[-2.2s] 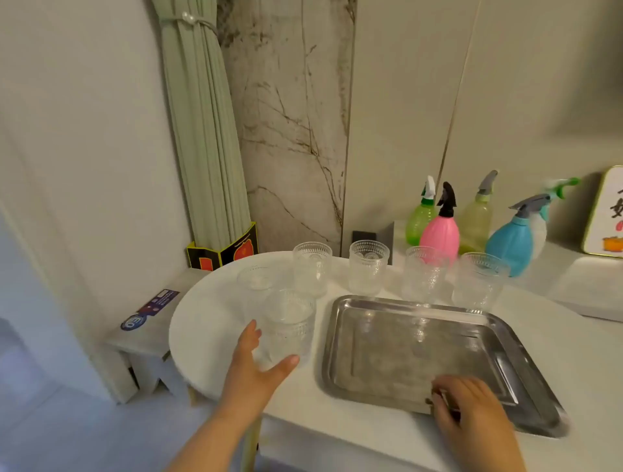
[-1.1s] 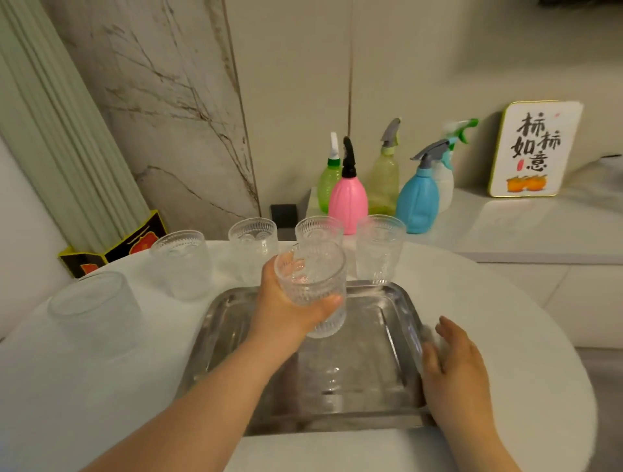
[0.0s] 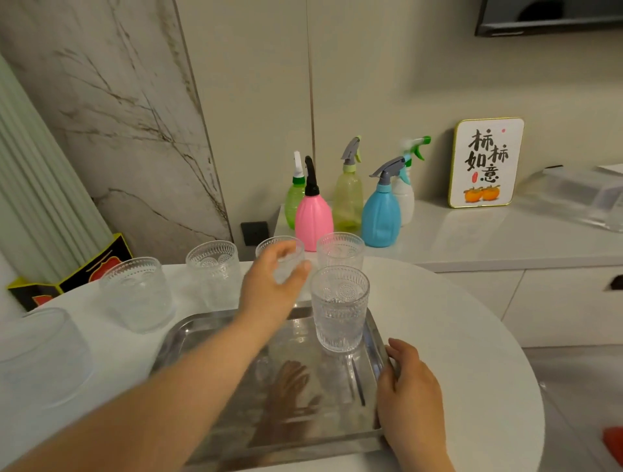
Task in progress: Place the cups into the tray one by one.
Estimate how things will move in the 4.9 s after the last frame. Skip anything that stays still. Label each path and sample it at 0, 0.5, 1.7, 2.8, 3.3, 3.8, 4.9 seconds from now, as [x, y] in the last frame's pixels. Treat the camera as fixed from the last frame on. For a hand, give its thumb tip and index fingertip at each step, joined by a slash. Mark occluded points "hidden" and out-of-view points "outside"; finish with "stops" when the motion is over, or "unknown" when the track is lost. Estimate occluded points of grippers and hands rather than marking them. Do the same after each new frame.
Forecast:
clear ribbed glass cup: [340, 253] [342, 253] [241, 247] [274, 324] [270, 316] stops
clear ribbed glass cup: [215, 273] [215, 273] [215, 273] [215, 273] [215, 273] [214, 274] [187, 327]
left hand: [308, 259]/[299, 237] [369, 247]/[344, 219] [268, 226]/[276, 186] [294, 326]/[292, 263] [272, 274]/[264, 240] [234, 276]/[216, 229] [214, 320]/[207, 262]
right hand: [384, 364]/[384, 337] [378, 373]/[373, 351] [379, 374]/[379, 350] stops

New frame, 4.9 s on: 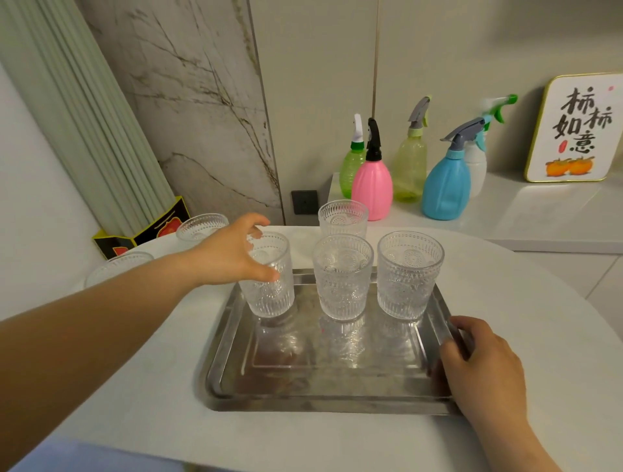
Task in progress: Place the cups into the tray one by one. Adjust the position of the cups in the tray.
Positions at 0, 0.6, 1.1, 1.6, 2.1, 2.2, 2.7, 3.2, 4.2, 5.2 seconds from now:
clear ribbed glass cup: [343, 220] [343, 220] [343, 220] [346, 220] [341, 160] [354, 153] [404, 327] [430, 335] [425, 330] [425, 330]
clear ribbed glass cup: [119, 268] [119, 268] [119, 268] [119, 268] [119, 268] [119, 268] [119, 268] [119, 268] [119, 268] [109, 306]
left hand: [283, 275]/[275, 219] [281, 285]/[275, 225] [336, 216]/[321, 186] [366, 230]/[342, 193] [357, 153]/[338, 100] [365, 146]/[358, 81] [405, 347]/[436, 261] [438, 346]/[452, 266] [204, 339]/[207, 305] [153, 302]/[94, 277]
right hand: [446, 339]/[445, 317] [447, 340]/[445, 318] [445, 337]/[445, 314] [442, 335]/[440, 313] [446, 338]/[443, 317] [446, 336]/[444, 316] [463, 327]/[454, 312] [476, 325]/[456, 316] [335, 435]/[347, 402] [291, 420]/[306, 385]

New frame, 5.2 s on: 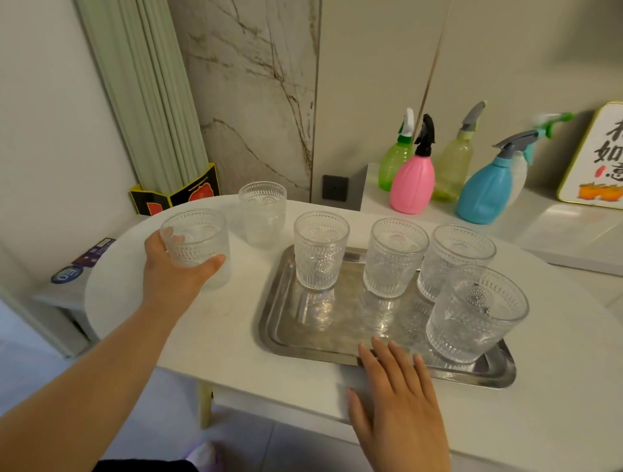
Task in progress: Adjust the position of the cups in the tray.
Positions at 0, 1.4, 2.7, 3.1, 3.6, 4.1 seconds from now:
clear ribbed glass cup: [200, 248] [391, 302] stops
clear ribbed glass cup: [263, 213] [263, 213] [263, 213] [263, 213] [251, 224] [295, 296]
left hand: [221, 253]/[169, 223] [421, 323]/[380, 258] [250, 230]/[217, 210] [280, 224]/[234, 195] [273, 230]/[231, 206] [314, 318]/[277, 266]
right hand: [355, 368]/[357, 346] [464, 372]/[485, 368] [306, 362]/[315, 345] [303, 368]/[317, 347] [307, 383]/[317, 345] [391, 420]/[378, 374]

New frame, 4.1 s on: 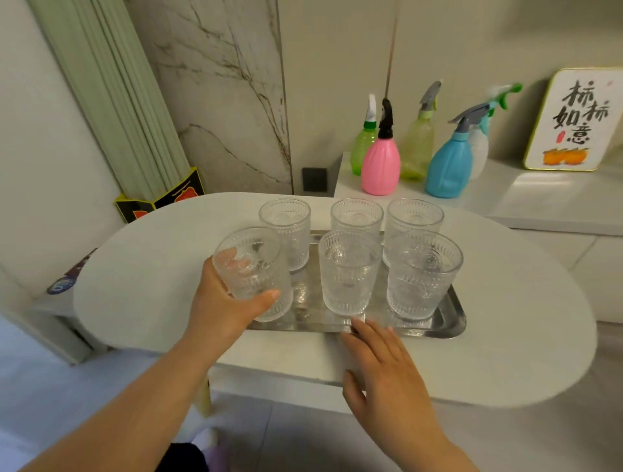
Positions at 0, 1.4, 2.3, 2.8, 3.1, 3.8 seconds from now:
clear ribbed glass cup: [287, 232] [291, 222] [309, 219] stops
clear ribbed glass cup: [256, 273] [285, 276] [302, 273] [304, 273] [301, 274] [294, 273]
left hand: [276, 292]/[241, 250] [262, 220]/[283, 215] [281, 221]/[306, 219] [310, 257]/[292, 233] [321, 288]/[285, 235] [301, 303]/[284, 240]
right hand: [349, 374]/[339, 338] [412, 332]/[431, 335] [415, 344]/[440, 305] [403, 302]/[438, 255] [397, 301]/[442, 256] [398, 312]/[438, 269]

